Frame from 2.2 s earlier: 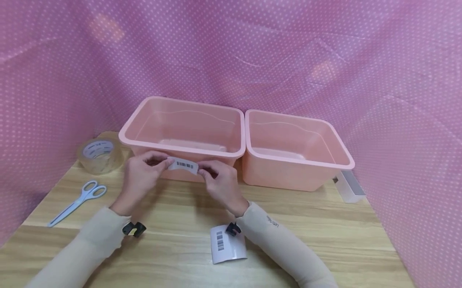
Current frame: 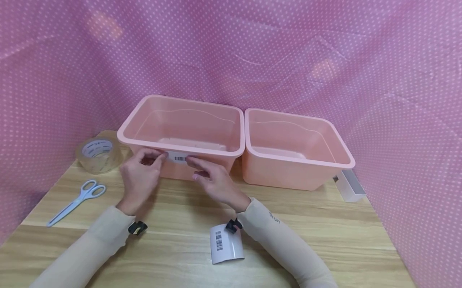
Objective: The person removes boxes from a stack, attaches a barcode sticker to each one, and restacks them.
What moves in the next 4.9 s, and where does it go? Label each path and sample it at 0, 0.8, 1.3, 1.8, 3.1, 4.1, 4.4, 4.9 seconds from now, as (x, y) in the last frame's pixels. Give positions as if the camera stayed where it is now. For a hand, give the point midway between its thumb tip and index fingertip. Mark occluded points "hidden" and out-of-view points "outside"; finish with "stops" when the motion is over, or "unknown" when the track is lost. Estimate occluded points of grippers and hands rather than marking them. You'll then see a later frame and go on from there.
white barcode sticker: (219, 242) (219, 242) (219, 242) (219, 242) (235, 221) (238, 219) (240, 220) (238, 227)
glossy white sticker backing sheet: (227, 244) (227, 244) (227, 244) (227, 244) (241, 219) (240, 218) (239, 219) (237, 224)
left hand: (161, 154) (176, 159) (179, 161) (206, 189) (235, 212) (237, 210) (236, 204) (233, 210)
right hand: (186, 167) (188, 168) (190, 169) (211, 209) (242, 203) (239, 206) (240, 209) (236, 216)

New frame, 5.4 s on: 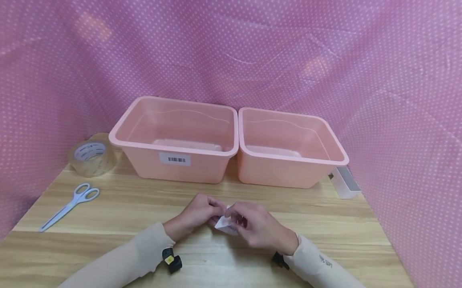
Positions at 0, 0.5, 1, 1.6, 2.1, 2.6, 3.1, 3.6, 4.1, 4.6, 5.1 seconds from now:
white barcode sticker: (226, 224) (224, 236) (233, 242) (242, 224) (251, 195) (250, 190) (263, 187) (280, 179) (287, 174) (291, 170) (291, 170)
glossy white sticker backing sheet: (226, 222) (224, 225) (226, 233) (230, 244) (231, 243) (233, 248) stops
left hand: (224, 211) (223, 215) (221, 223) (222, 227) (225, 216) (235, 189) (248, 192) (264, 180) (273, 178) (276, 176) (279, 175)
right hand: (227, 223) (227, 243) (240, 242) (253, 221) (263, 197) (262, 191) (271, 184) (291, 177) (297, 173) (301, 170) (300, 170)

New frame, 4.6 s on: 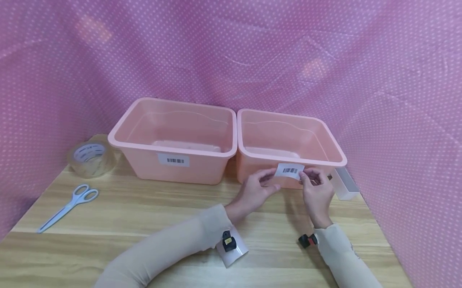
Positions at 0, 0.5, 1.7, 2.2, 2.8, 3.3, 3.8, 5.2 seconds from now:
left hand: (275, 177) (278, 176) (279, 175) (280, 176) (283, 175) stops

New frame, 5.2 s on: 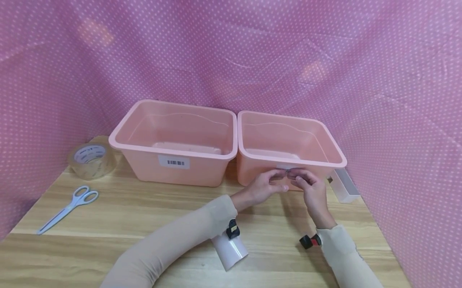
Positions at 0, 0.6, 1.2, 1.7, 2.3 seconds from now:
left hand: (284, 178) (284, 179) (276, 178) (243, 173) (162, 139)
right hand: (290, 173) (290, 173) (286, 173) (288, 172) (318, 157)

